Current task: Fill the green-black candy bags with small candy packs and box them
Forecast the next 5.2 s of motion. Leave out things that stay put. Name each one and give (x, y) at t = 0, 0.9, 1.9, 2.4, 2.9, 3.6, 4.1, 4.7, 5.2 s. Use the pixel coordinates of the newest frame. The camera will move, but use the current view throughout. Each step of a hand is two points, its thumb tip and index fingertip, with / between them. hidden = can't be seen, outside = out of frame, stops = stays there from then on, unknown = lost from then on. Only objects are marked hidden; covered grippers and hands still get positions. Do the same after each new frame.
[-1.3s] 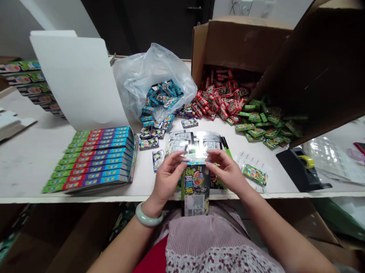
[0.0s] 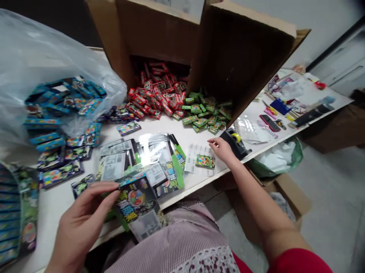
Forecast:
filled green-black candy bag: (139, 206) (135, 215) outside outside hidden outside outside outside hidden
green display box of candy bags: (14, 209) (14, 209) (14, 209) (14, 209) (14, 209) (14, 209) (14, 209) hidden outside
left hand: (114, 192)/(115, 190) (126, 192)/(127, 193) outside outside outside outside outside outside outside
right hand: (207, 145)/(205, 145) (132, 184)/(138, 186) unknown

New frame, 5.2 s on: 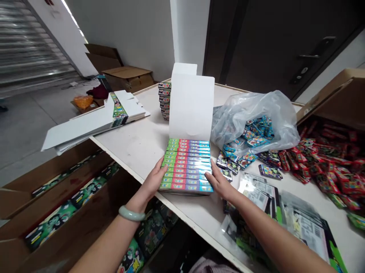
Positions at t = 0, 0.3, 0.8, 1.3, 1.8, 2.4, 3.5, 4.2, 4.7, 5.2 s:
green display box of candy bags: (187, 161) (187, 160) (188, 160) (184, 166) (186, 179) (188, 174) (189, 171) stops
left hand: (169, 165)/(168, 157) (173, 162)/(169, 148) (179, 166)/(178, 153) unknown
right hand: (206, 173)/(208, 156) (205, 171)/(207, 155) (198, 165)/(201, 149) (208, 136)/(203, 137) (208, 194)/(207, 157) (213, 196)/(208, 174) (213, 198)/(208, 182) (214, 196)/(207, 182) (210, 196)/(204, 183) (206, 196)/(200, 186)

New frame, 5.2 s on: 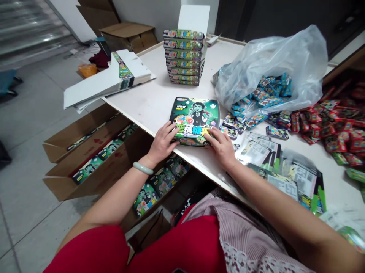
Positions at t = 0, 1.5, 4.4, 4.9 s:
left hand: (178, 142)/(180, 129) (168, 134)/(164, 131) unknown
right hand: (208, 143)/(204, 135) (216, 147)/(213, 139) outside outside

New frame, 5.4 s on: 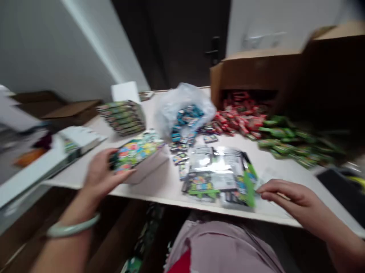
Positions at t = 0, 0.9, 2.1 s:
green display box of candy bags: hidden (128, 159) (145, 180)
right hand: (265, 195)/(261, 197) (134, 162)/(135, 154) (166, 150)/(162, 165)

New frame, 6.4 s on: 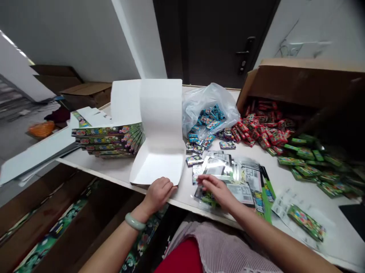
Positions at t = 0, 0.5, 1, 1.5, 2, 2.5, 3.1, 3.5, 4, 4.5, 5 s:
empty display box with white lid: (160, 155) (172, 147) stops
empty green-black candy bag: (229, 194) (225, 191) (229, 188) (232, 205) (226, 204) (233, 188) (237, 173) (234, 172) (223, 171) (224, 190) (230, 201)
left hand: (174, 186)/(172, 190) (211, 187)/(205, 171) (212, 179)/(209, 181) (238, 187)/(242, 183) (229, 183)/(235, 177) (216, 184)/(229, 180) (221, 168)/(221, 161) (222, 162)/(216, 159) (221, 183)/(220, 175) (220, 167)/(218, 163) (226, 176)/(223, 174)
right hand: (202, 181)/(198, 179) (217, 166)/(216, 157) (254, 183)/(254, 176) (248, 188)/(249, 178) (243, 182)/(246, 175) (241, 200)/(230, 186) (247, 171)/(245, 160) (233, 185)/(227, 174) (227, 189)/(231, 188) (232, 202)/(231, 182) (233, 202)/(239, 200)

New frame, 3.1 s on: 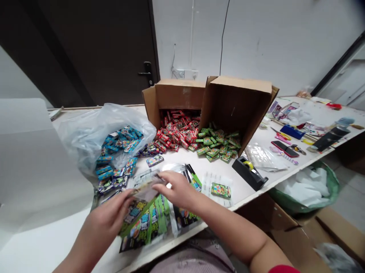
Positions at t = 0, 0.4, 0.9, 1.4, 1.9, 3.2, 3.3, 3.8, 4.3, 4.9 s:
empty green-black candy bag: (141, 201) (141, 201) (140, 203) (138, 229) (153, 235) (151, 246) (154, 246) (150, 248) (149, 253) (153, 251)
left hand: (130, 204)/(132, 194) (129, 196)/(129, 193) (139, 220)/(141, 208) (127, 204)/(128, 199) (139, 210)/(139, 208) (137, 229)/(133, 212) (135, 228)/(134, 216) (134, 221)/(137, 217) (137, 220)/(134, 222) (138, 232)/(139, 225)
right hand: (153, 191)/(152, 180) (141, 218)/(142, 204) (149, 221)/(156, 215) (150, 238)/(149, 211) (157, 233)/(164, 224) (163, 213)/(163, 196) (163, 213)/(162, 205) (158, 213)/(160, 211) (153, 212)/(157, 212) (161, 217)/(159, 215)

